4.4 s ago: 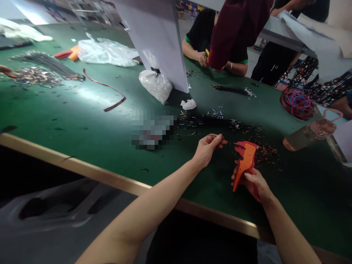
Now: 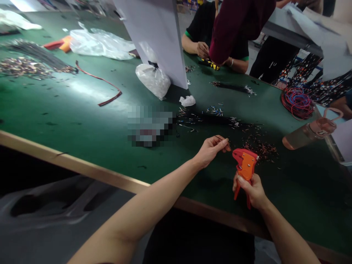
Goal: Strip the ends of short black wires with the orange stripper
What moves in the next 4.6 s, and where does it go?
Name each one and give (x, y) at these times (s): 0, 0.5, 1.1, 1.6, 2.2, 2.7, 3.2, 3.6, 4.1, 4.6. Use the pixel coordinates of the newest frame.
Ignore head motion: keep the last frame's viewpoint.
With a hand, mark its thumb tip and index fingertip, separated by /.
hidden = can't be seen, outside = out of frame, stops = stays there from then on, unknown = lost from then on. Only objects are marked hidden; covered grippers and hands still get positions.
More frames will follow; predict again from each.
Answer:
orange and red wire stripper: (246, 169) (250, 170) (252, 159) (247, 161) (249, 160) (247, 165) (246, 165) (247, 166) (248, 164) (261, 155)
short black wire with white tip: (207, 139) (207, 139) (200, 135) stops
left hand: (230, 140)/(226, 146) (231, 141)/(227, 147) (225, 132)/(222, 139) (226, 134)/(224, 140) (228, 137)/(226, 142) (228, 137)/(226, 143) (229, 138)/(226, 143) (229, 138)/(226, 143) (229, 138)/(226, 143) (228, 136)/(225, 140)
right hand: (238, 178)/(236, 188) (238, 176)/(236, 172) (241, 172)/(238, 163) (238, 174)/(234, 169) (242, 170)/(241, 177) (241, 179)/(233, 172) (240, 178)/(233, 175) (241, 178)/(236, 180) (243, 174)/(236, 175) (250, 163)/(252, 156)

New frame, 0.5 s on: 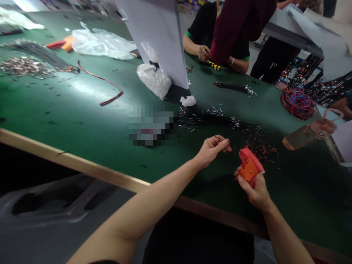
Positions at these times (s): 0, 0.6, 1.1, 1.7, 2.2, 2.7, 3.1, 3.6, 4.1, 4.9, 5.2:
orange and red wire stripper: (249, 170) (251, 159) (247, 161) (249, 160) (247, 165) (246, 165) (247, 166) (248, 164) (261, 155) (251, 156) (253, 160)
short black wire with white tip: (207, 139) (200, 135) (200, 136) (203, 137) (204, 137) (204, 137) (204, 138) (203, 138) (203, 136) (189, 144) (196, 154)
left hand: (231, 141)/(227, 147) (225, 132)/(222, 139) (226, 135)/(223, 140) (228, 137)/(225, 142) (228, 137)/(226, 143) (228, 138)/(226, 143) (229, 138)/(226, 143) (229, 138)/(226, 143) (228, 136)/(225, 140) (224, 137)/(225, 137) (231, 146)/(231, 146)
right hand: (238, 176)/(236, 172) (241, 172)/(238, 163) (238, 174)/(234, 169) (242, 170)/(240, 177) (241, 179)/(233, 172) (240, 178)/(233, 175) (240, 178)/(236, 180) (243, 174)/(236, 175) (249, 163)/(252, 156) (244, 166)/(249, 156) (248, 169)/(243, 160)

